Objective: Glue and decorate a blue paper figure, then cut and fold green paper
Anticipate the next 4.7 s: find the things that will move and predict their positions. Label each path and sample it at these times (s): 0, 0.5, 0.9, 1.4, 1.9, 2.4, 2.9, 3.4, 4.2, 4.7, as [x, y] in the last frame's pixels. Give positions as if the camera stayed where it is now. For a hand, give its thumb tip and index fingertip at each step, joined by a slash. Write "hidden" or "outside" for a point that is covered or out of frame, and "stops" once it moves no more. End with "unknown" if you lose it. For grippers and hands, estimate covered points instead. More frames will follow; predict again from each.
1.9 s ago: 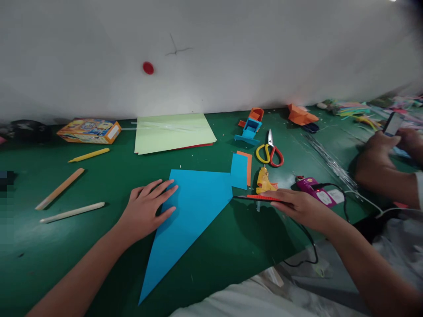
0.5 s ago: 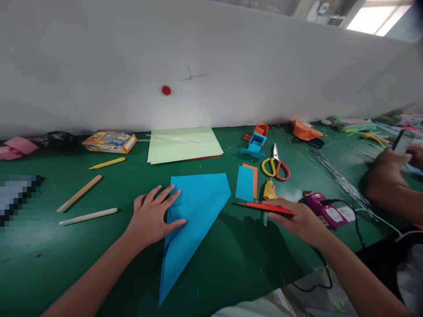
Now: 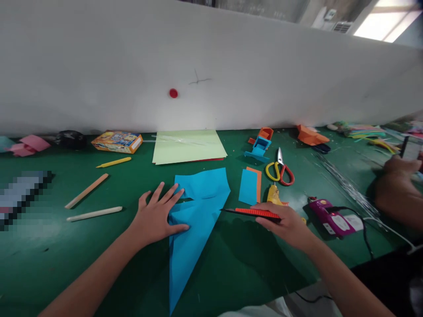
red utility knife: [254, 212] [240, 213] [237, 215] [237, 216] [236, 216] [258, 197] [257, 196] [256, 198] [253, 201] [253, 202]
large blue folded paper: [195, 220] [197, 218] [193, 224] [195, 233] [195, 233] [196, 238] [203, 197] [188, 224] [193, 231] [193, 232]
long blue paper strip: [202, 183] [202, 184] [209, 184] [205, 181] [203, 176] stops
left hand: [188, 224]/[183, 190] [184, 217]/[181, 188] [207, 209]/[211, 192] [202, 190]/[207, 177] [200, 184]/[203, 172] [219, 238]/[219, 208] [196, 203]/[201, 188] [196, 190]/[191, 166] [201, 205]/[211, 194] [204, 204]/[211, 193]
right hand: [257, 216]/[250, 210] [243, 219]/[237, 212] [240, 220]/[234, 212] [240, 222]/[233, 213] [240, 222]/[233, 213] [259, 204]/[256, 197] [259, 203]/[258, 195] [257, 204]/[255, 197] [254, 206]/[251, 200] [254, 206]/[250, 200]

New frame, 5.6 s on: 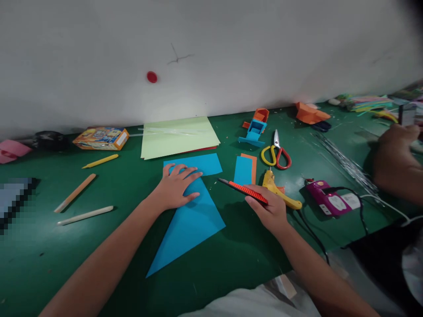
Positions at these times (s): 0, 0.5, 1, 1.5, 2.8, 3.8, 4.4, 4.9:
red utility knife: [246, 191] [247, 196] [243, 201] [246, 197] [192, 182] [187, 193] stops
large blue folded paper: [189, 224] [179, 235] [181, 238] [206, 222] [215, 217] [216, 221] stops
left hand: [197, 192]/[201, 174] [167, 196]/[172, 187] [154, 218]/[155, 198] [176, 213]/[170, 196] [173, 222]/[178, 205] stops
right hand: [247, 196]/[243, 189] [248, 201]/[244, 193] [245, 207]/[241, 198] [247, 202]/[244, 194] [196, 186]/[192, 180] [190, 196]/[185, 192] [191, 196]/[186, 191] [192, 194]/[188, 189]

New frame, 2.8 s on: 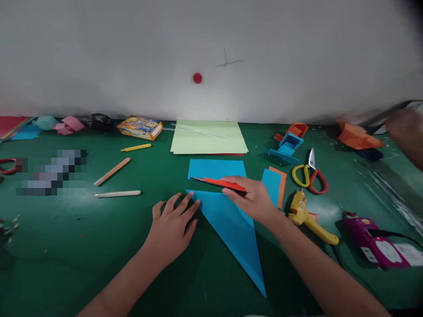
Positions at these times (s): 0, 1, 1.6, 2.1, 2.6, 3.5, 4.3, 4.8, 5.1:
red utility knife: [221, 183] [212, 193] [212, 193] [213, 192] [213, 193] [217, 194] [221, 194] [223, 194] [227, 194]
right hand: [225, 189]/[220, 182] [214, 197]/[209, 191] [215, 197]/[210, 191] [216, 196]/[211, 190] [216, 197]/[211, 190] [220, 198]/[215, 191] [224, 198]/[219, 191] [227, 197]/[220, 190] [231, 198]/[225, 190]

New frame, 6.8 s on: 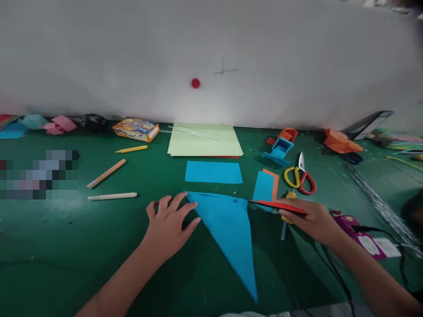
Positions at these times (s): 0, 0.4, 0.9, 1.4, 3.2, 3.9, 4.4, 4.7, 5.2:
red utility knife: [278, 205] [286, 200] [248, 218] [250, 230] stops
large blue folded paper: [229, 231] [226, 231] [205, 219] [201, 193] [213, 173] [217, 181] [214, 182] [220, 185] [212, 181]
small blue and orange paper pieces: [266, 188] [266, 188] [266, 188] [264, 185] [219, 183] hidden hidden hidden hidden
left hand: [195, 217]/[195, 206] [208, 223]/[200, 196] [190, 199]/[204, 186] [206, 180]/[202, 162] unknown
right hand: [281, 211]/[274, 203] [290, 207]/[283, 197] [261, 219]/[255, 207] [254, 191]/[254, 175] [210, 182]/[208, 154] [217, 192]/[207, 177] [212, 196]/[207, 183] [215, 173]/[220, 182] [218, 194]/[210, 178]

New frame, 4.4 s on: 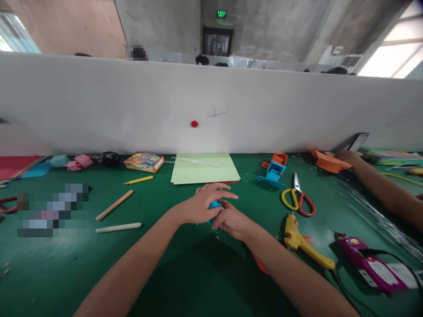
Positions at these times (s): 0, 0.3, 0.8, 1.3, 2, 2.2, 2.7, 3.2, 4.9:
large blue folded paper: [215, 209] [220, 211] [211, 208] hidden hidden hidden [243, 162] hidden [255, 158]
left hand: [219, 208]/[239, 199] [222, 231]/[244, 205] [218, 205]/[227, 206] [220, 213]/[227, 216] [243, 227]/[231, 228] [241, 224]/[230, 223] [200, 191]/[202, 180] [185, 180]/[188, 179] unknown
right hand: [214, 222]/[209, 209] [216, 199]/[221, 208] [216, 219]/[209, 205] [216, 224]/[206, 199] [217, 241]/[205, 210] [217, 235]/[202, 205] [241, 169]/[237, 158] [240, 168]/[238, 154] [222, 169]/[222, 163]

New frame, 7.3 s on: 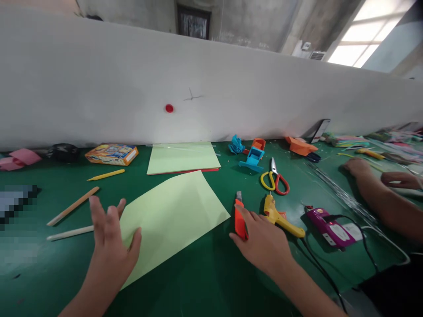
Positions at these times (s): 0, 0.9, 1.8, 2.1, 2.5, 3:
light green paper sheet: [169, 220] [200, 212] stops
left hand: [137, 222]/[114, 200] [185, 263]/[192, 224] [160, 239]/[165, 213] [157, 238]/[161, 210] [155, 237]/[167, 220] [158, 240]/[171, 225]
right hand: [236, 228]/[237, 206] [198, 260]/[196, 218] [202, 250]/[194, 224] [211, 245]/[201, 220] [211, 231]/[207, 205] [210, 229]/[198, 216]

